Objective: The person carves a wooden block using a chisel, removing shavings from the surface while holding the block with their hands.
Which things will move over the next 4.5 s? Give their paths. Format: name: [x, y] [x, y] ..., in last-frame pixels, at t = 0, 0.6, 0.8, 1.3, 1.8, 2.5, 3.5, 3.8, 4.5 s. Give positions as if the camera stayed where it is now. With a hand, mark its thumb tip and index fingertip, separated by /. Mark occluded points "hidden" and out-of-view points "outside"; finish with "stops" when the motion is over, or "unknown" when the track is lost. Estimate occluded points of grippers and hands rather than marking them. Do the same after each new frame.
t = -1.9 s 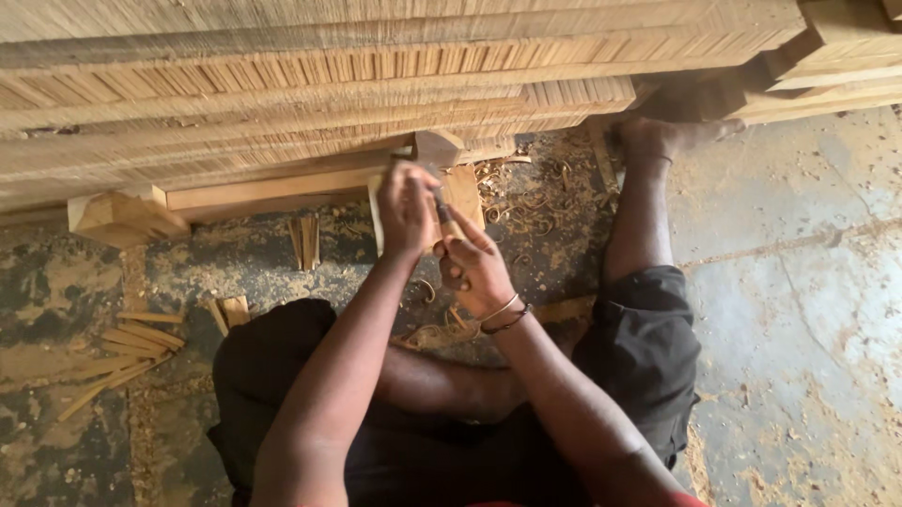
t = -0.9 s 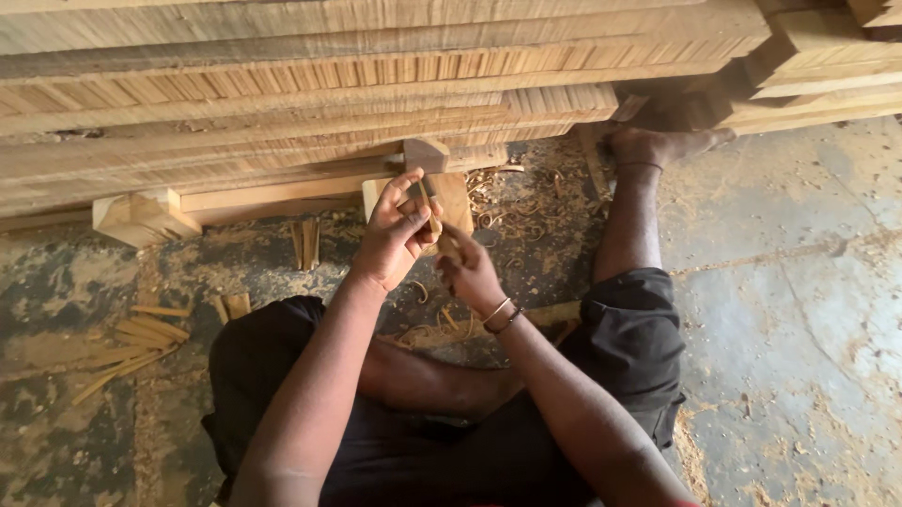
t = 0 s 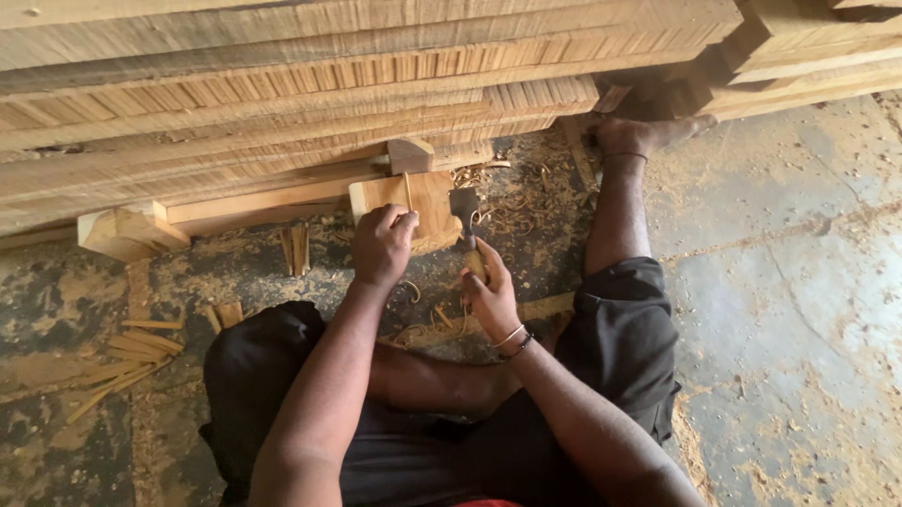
wide-blade chisel with wooden handle: [471, 242] [482, 247] [481, 245] [469, 244] [439, 258] [436, 243] [434, 243] [431, 242] [505, 221]
left hand: [412, 216]/[414, 216] [420, 222]/[417, 218] [417, 221]/[414, 221] [414, 221]/[411, 214] [473, 242]/[464, 249] [472, 214]/[472, 219] [470, 223]/[466, 228] [468, 217]/[463, 226] [394, 183]/[381, 177]
right hand: [466, 272]/[475, 240] [491, 256]/[478, 249] [498, 255]/[474, 243] [476, 267]/[469, 243] [445, 291]/[440, 284] [440, 275]/[435, 262] [435, 272]/[431, 264] [432, 271]/[427, 267] [498, 251]/[513, 209]

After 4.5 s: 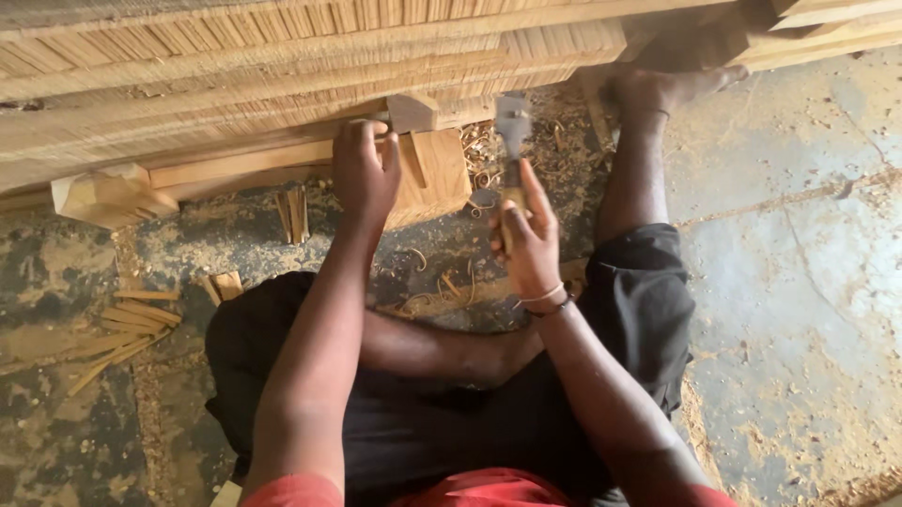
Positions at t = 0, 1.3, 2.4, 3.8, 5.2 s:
wide-blade chisel with wooden handle: [514, 176] [521, 216] [499, 216] [498, 218] [477, 229]
thin wooden strip: [417, 161] [443, 211] hidden hidden hidden
thin wooden strip: hidden hidden hidden [298, 199] [420, 160]
left hand: [394, 134]/[380, 128] [437, 207]/[438, 173] [268, 193]/[256, 175] [271, 186]/[281, 177] [426, 189]/[426, 184]
right hand: [507, 208]/[524, 163] [518, 232]/[525, 202] [498, 241]/[505, 207] [498, 245]/[506, 204] [478, 259]/[484, 218]

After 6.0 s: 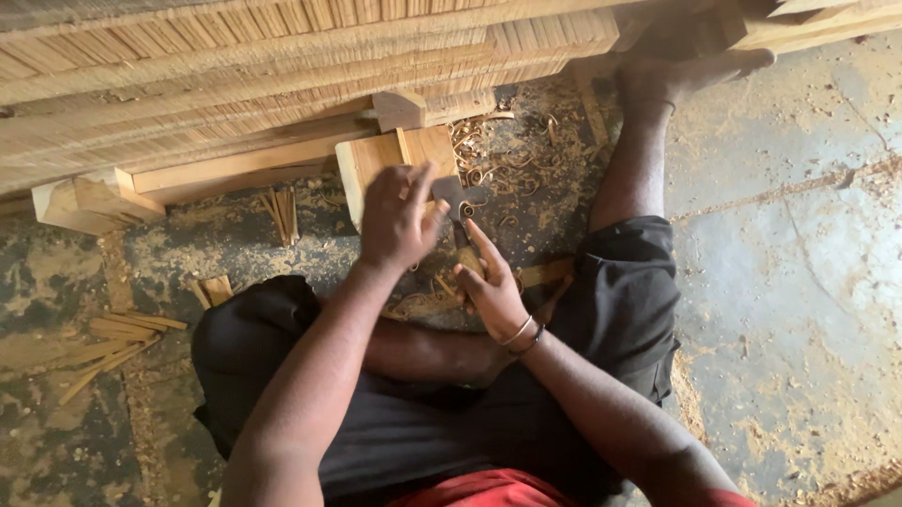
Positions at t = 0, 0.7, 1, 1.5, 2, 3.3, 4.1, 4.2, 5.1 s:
wide-blade chisel with wooden handle: [462, 239] [428, 243] [430, 208] [431, 170] [475, 225] [437, 251] [429, 217] [427, 196] [479, 210]
thin wooden strip: [404, 154] [397, 155] [397, 155] [393, 155] [389, 160] [392, 153] [392, 153] [392, 153] [379, 160]
left hand: [445, 199]/[429, 167] [473, 225]/[458, 235] [474, 182]/[466, 196] [385, 149]/[403, 167] [407, 192]/[404, 180] [464, 242]/[465, 245] [467, 198]/[454, 211] [465, 175]/[457, 182] [382, 175]/[364, 174]
right hand: [457, 270]/[470, 223] [427, 283]/[422, 268] [424, 239]/[422, 227] [431, 207]/[443, 162] [468, 255]/[483, 213] [436, 291]/[438, 265] [426, 253]/[424, 245] [423, 228]/[424, 221] [467, 240]/[486, 198]

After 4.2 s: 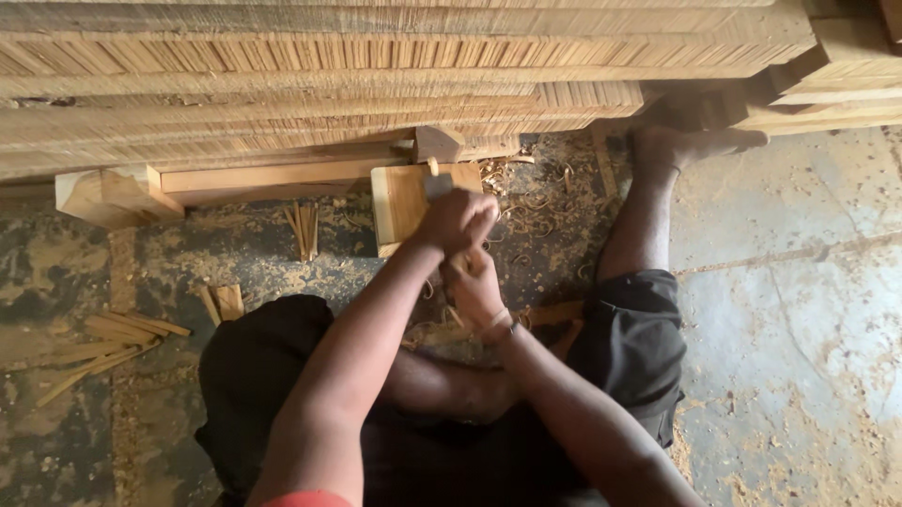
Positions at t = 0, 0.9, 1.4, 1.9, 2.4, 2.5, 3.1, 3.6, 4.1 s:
wide-blade chisel with wooden handle: [454, 230] [505, 250] [483, 260] [474, 266] [471, 273] [462, 280] [457, 280] [458, 281] [451, 251]
thin wooden strip: [434, 177] [414, 189] [432, 192] [428, 190] [434, 190] [439, 196] stops
left hand: [496, 215]/[484, 219] [415, 205]/[397, 201] [435, 223]/[435, 207] [429, 213]/[425, 209] [444, 219]/[442, 206] [487, 260]/[483, 260] [508, 274]/[494, 278] [505, 273]/[494, 276] [488, 242]/[476, 251]
right hand: [445, 259]/[447, 252] [492, 279]/[512, 239] [474, 289]/[489, 245] [467, 299]/[480, 254] [464, 310]/[476, 262] [456, 322]/[460, 289] [452, 318]/[454, 311] [453, 316]/[456, 310] [446, 282]/[448, 280]

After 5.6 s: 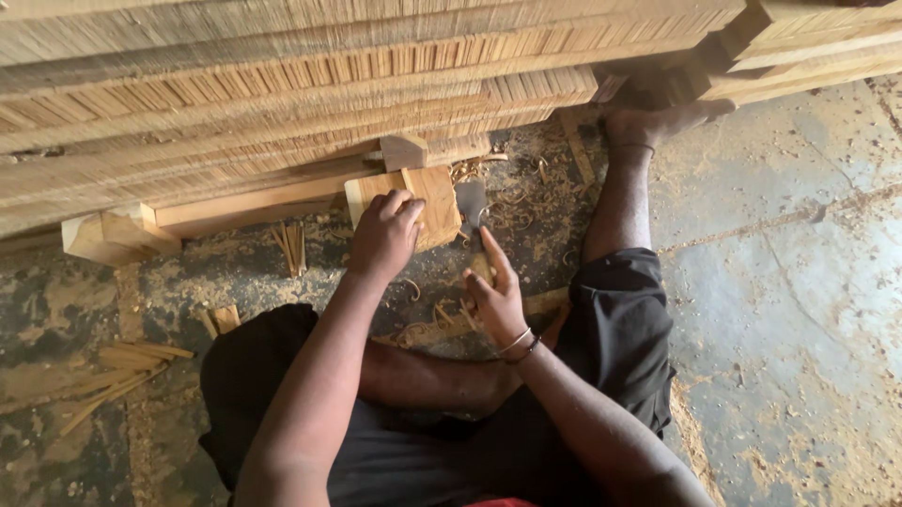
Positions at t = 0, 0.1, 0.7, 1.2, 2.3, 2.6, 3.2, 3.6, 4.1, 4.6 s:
wide-blade chisel with wooden handle: [476, 239] [471, 245] [455, 256] [440, 274] [437, 250] [435, 240] [456, 255] [463, 253] [455, 255] [435, 252]
left hand: [424, 220]/[421, 203] [418, 220]/[418, 205] [415, 216]/[406, 200] [482, 262]/[479, 262] [472, 226]/[468, 232] [469, 216]/[465, 222] [412, 193]/[407, 163] [418, 200]/[410, 192] [425, 198]/[418, 174] [477, 241]/[466, 250]
right hand: [466, 274]/[484, 228] [463, 278]/[478, 234] [453, 289]/[459, 243] [442, 310]/[443, 300] [434, 283]/[432, 274] [428, 272]/[427, 261] [455, 289]/[460, 240] [462, 289]/[469, 239] [455, 293]/[460, 242] [434, 290]/[434, 283]

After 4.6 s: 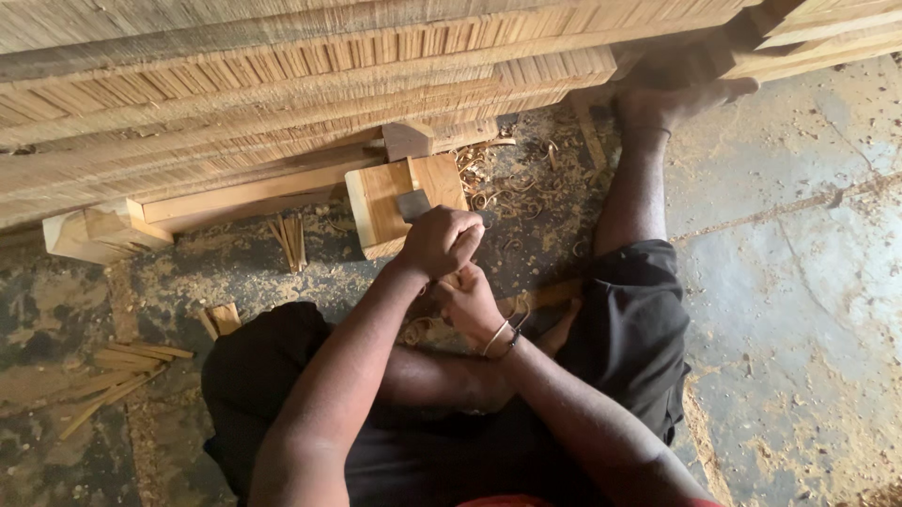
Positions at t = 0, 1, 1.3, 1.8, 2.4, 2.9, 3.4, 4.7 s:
wide-blade chisel with wooden handle: [437, 248] [456, 252] [479, 257] [473, 191] [468, 169] [453, 153] [435, 159] [429, 184]
thin wooden strip: [414, 180] [435, 164] [419, 202] [396, 183] [401, 179] [411, 194] [416, 193] [390, 181]
left hand: [481, 238]/[469, 246] [428, 166]/[433, 147] [409, 204]/[411, 176] [409, 212]/[394, 164] [412, 188]/[398, 170] [415, 197]/[414, 186] [410, 197]/[414, 187] [396, 189]/[394, 174]
right hand: [435, 287]/[435, 279] [467, 292]/[460, 245] [475, 303]/[474, 242] [452, 184]/[476, 178] [452, 131]/[468, 141] [494, 110]/[461, 134] [463, 99]/[439, 133] [453, 158]/[431, 178]

